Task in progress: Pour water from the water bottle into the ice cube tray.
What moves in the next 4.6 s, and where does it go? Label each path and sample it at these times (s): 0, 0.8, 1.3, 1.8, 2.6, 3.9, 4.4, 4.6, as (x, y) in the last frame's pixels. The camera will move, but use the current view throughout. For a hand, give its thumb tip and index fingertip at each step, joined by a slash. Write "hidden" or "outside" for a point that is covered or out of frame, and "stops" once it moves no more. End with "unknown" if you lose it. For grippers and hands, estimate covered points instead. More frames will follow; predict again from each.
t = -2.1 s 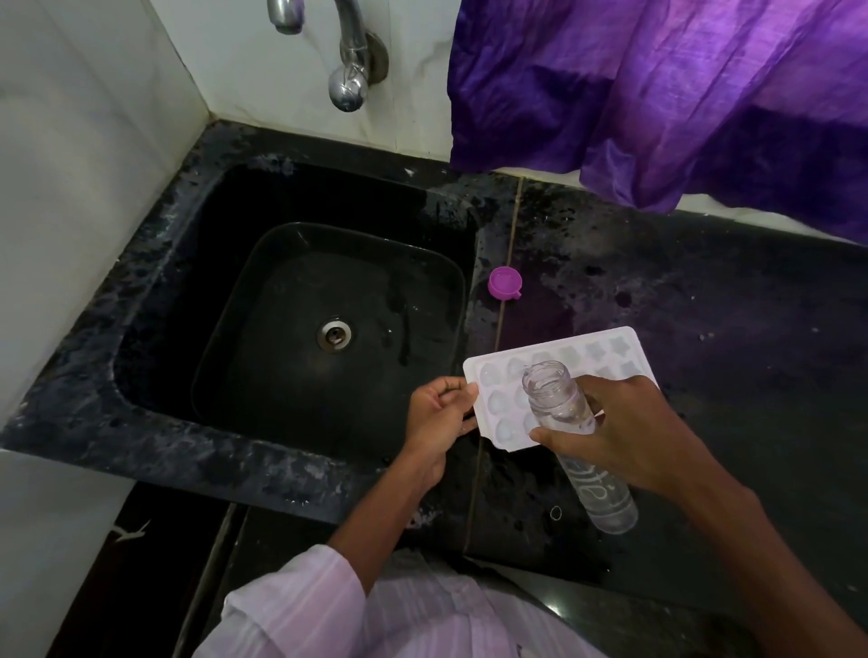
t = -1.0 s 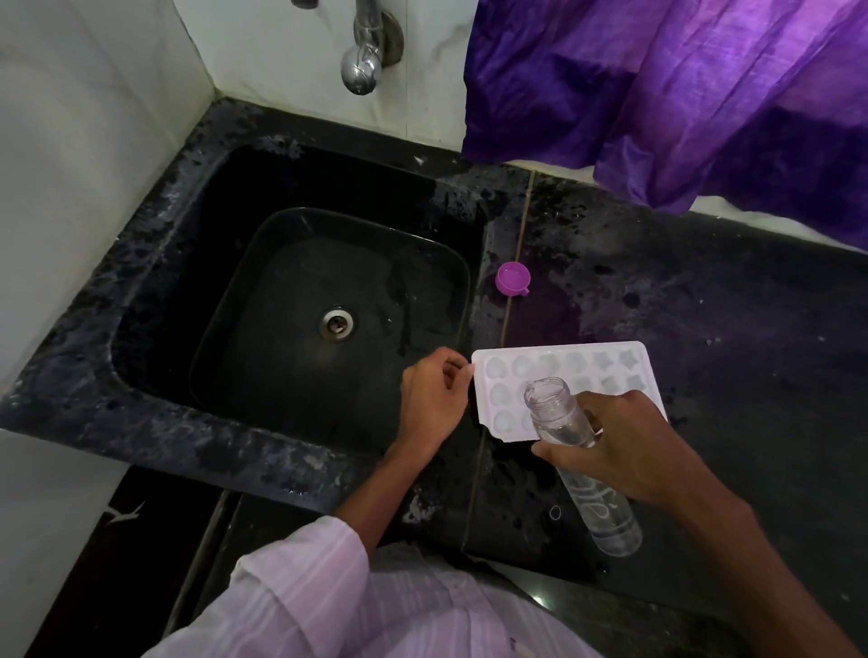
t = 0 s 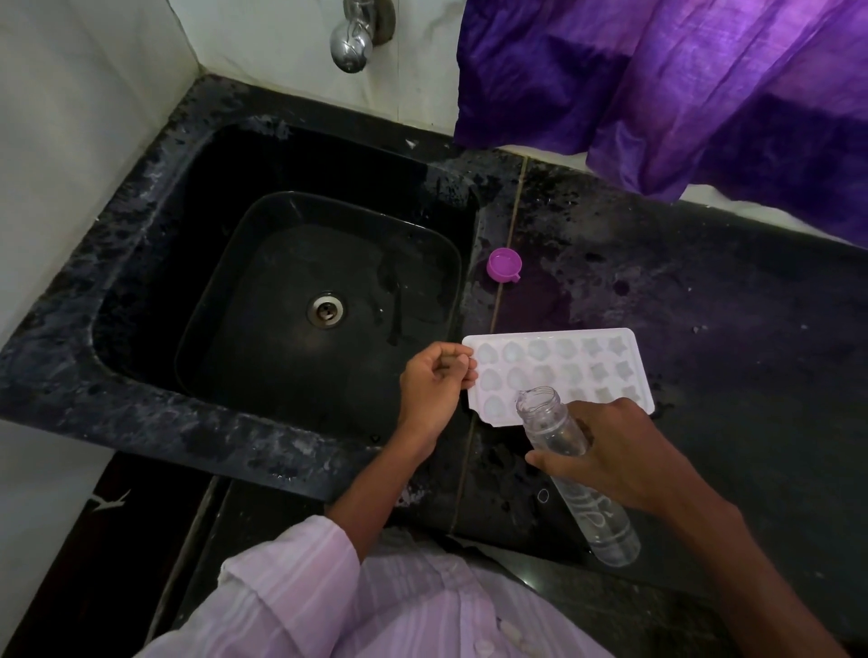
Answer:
clear plastic water bottle: (580, 483) (596, 477) (598, 465) (596, 455) (600, 446) (641, 477) (624, 485) (620, 485)
left hand: (460, 360)/(469, 358) (461, 362)/(471, 360) (464, 363)/(474, 361) (466, 365)/(477, 362) (471, 373)/(478, 367) stops
right hand: (532, 454)/(563, 437) (545, 444)/(587, 438) (548, 429)/(586, 422) (544, 413)/(585, 407) (548, 401)/(573, 394) (598, 421)/(624, 425) (574, 426)/(616, 432) (571, 431)/(603, 431)

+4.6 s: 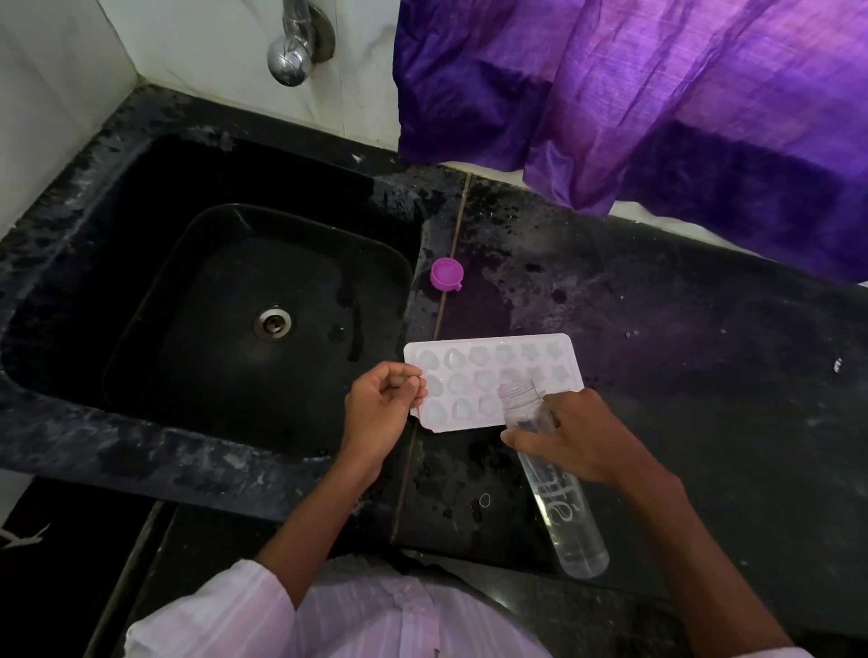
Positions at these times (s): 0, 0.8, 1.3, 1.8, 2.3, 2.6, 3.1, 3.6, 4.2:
clear plastic water bottle: (553, 483) (560, 507) (573, 504) (589, 502) (596, 499) (599, 495) (601, 475) (597, 454) (604, 434)
right hand: (505, 431)/(539, 432) (511, 454)/(544, 458) (525, 447)/(553, 450) (544, 439)/(569, 449) (549, 438)/(582, 448) (552, 435)/(589, 449) (552, 424)/(605, 437) (548, 406)/(603, 412) (561, 385)/(612, 399)

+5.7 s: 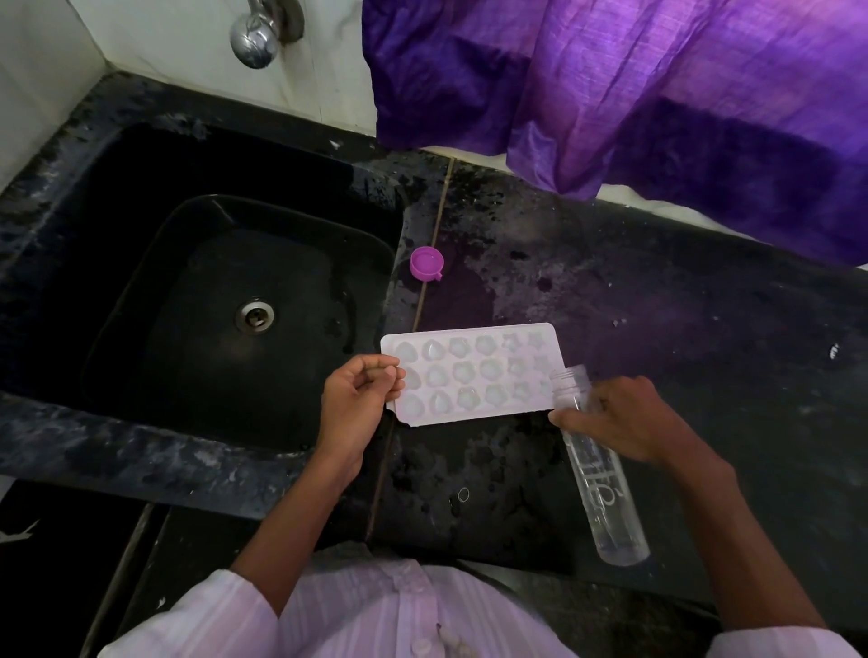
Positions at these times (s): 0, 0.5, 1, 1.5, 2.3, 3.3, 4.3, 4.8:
clear plastic water bottle: (598, 467) (600, 479) (597, 491) (568, 498) (504, 482) (462, 402) (302, 324) (310, 332)
pink bottle cap: (426, 263) (426, 263) (426, 263) (426, 263) (426, 263) (426, 263) (419, 265) (371, 252)
left hand: (390, 372)/(397, 364) (389, 371)/(396, 364) (389, 372)/(396, 364) (388, 372)/(394, 363) (387, 370)/(393, 363) (459, 425)/(448, 362) (325, 349)/(296, 299) (331, 356)/(303, 303)
right hand: (554, 411)/(600, 429) (556, 422)/(606, 442) (552, 431)/(603, 453) (520, 439)/(555, 459) (452, 435)/(508, 435) (433, 387)/(447, 356) (408, 272)/(413, 241) (382, 237)/(385, 223)

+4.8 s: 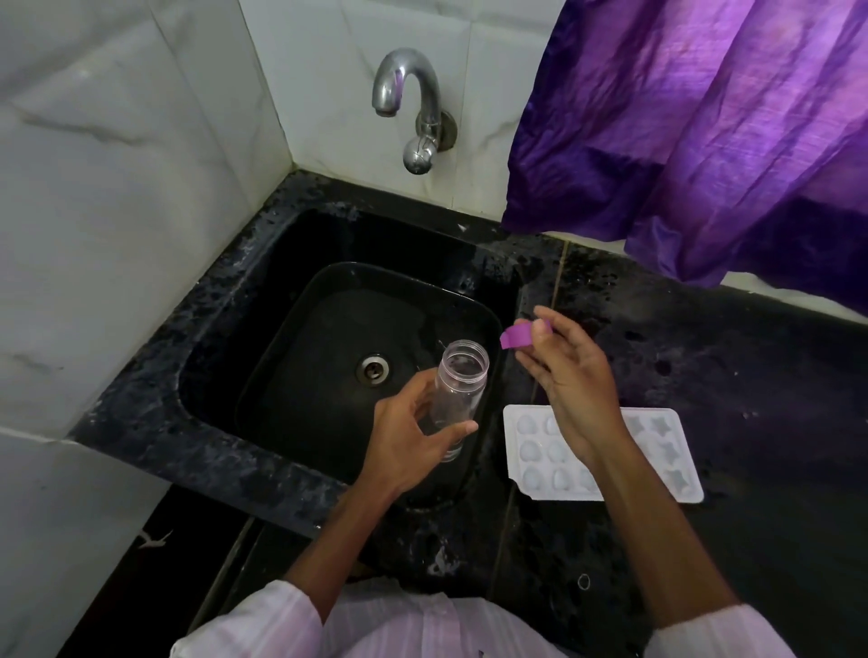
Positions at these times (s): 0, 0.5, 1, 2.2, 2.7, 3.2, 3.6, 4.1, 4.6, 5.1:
pink bottle cap: (518, 335) (471, 366) (458, 378) (457, 379) (457, 380) (458, 379) (463, 376) (466, 375) (476, 375) (484, 389)
left hand: (473, 424)/(451, 374) (471, 428)/(453, 373) (462, 432)/(450, 377) (464, 423)/(453, 374) (466, 428)/(452, 370) (466, 429)/(453, 370) (469, 427)/(454, 368) (471, 417)/(463, 368) (478, 423)/(465, 371) (485, 431)/(474, 373)
right hand: (537, 326)/(533, 311) (465, 394)/(474, 337) (427, 413)/(453, 343) (422, 421)/(446, 331) (443, 417)/(456, 339) (445, 405)/(463, 341) (451, 409)/(482, 322) (423, 437)/(472, 317) (459, 418)/(492, 318) (449, 420)/(482, 339)

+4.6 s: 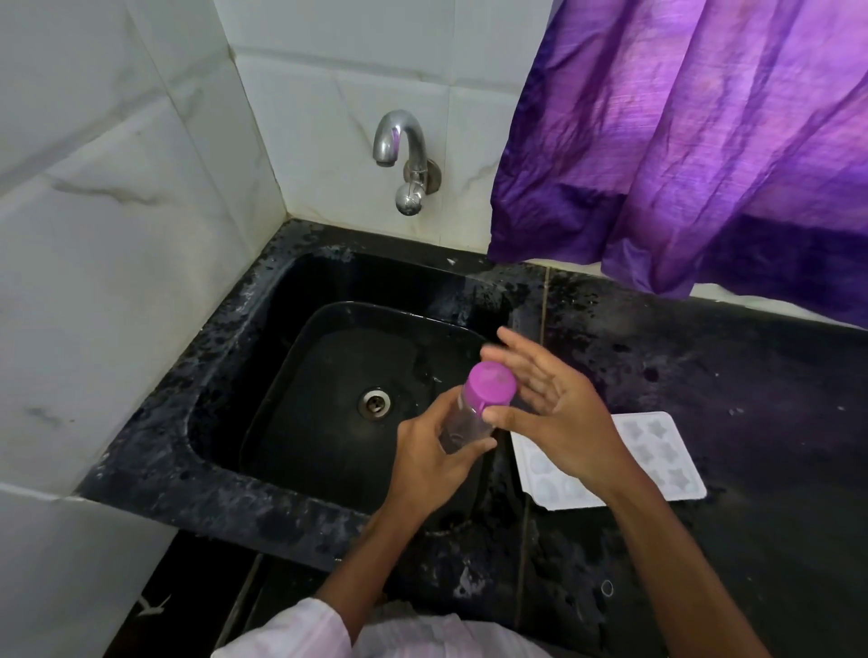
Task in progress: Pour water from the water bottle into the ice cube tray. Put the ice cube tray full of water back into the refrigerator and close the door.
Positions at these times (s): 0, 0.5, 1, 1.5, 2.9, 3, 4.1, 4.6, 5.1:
clear plastic water bottle: (472, 415) (477, 424) (472, 427) (472, 435) (578, 334) (581, 333) (585, 324) stops
pink bottle cap: (490, 385) (498, 399) (494, 404) (488, 413) (599, 289) (602, 291) (619, 282) stops
left hand: (491, 436)/(474, 387) (499, 443)/(483, 388) (498, 445)/(480, 396) (493, 454)/(477, 408) (583, 349)/(571, 309) (588, 350)/(575, 309) (518, 430)/(512, 417) (516, 444)/(507, 433) (513, 461)/(510, 446)
right hand: (479, 426)/(497, 334) (469, 430)/(490, 353) (479, 451)/(488, 361) (471, 442)/(490, 384) (565, 360)/(573, 336) (570, 359)/(577, 337) (663, 426)/(658, 415) (690, 449)/(685, 438) (686, 449)/(680, 439)

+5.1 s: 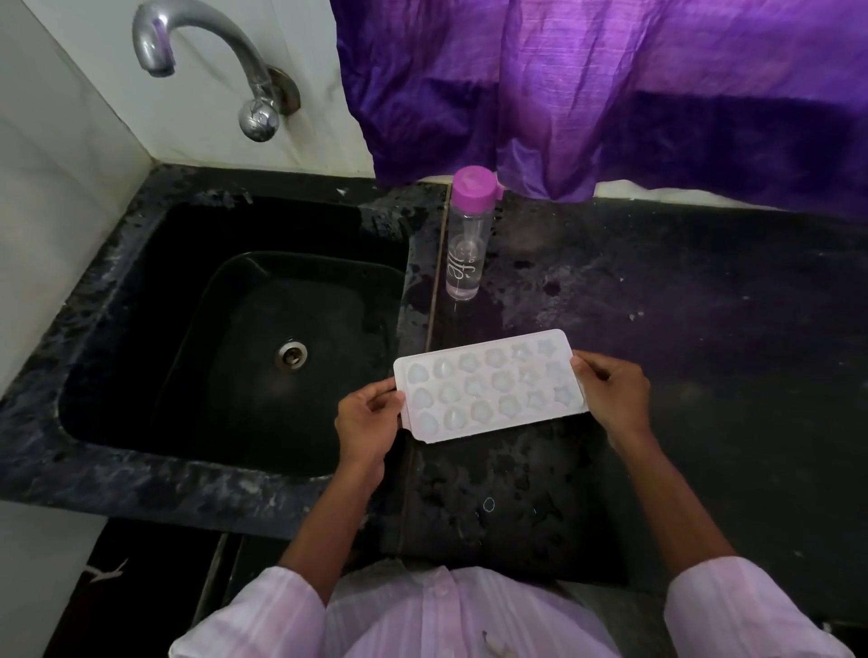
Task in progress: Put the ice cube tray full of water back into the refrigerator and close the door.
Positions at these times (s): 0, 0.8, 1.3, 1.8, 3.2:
white ice cube tray: (490, 387) (486, 422) (487, 504) outside outside
left hand: (400, 397)/(399, 382) (388, 404)/(391, 388) (401, 432)/(412, 418) (471, 540)/(490, 533) outside
right hand: (575, 361)/(573, 352) (588, 425)/(590, 411) (599, 573)/(603, 556) outside outside

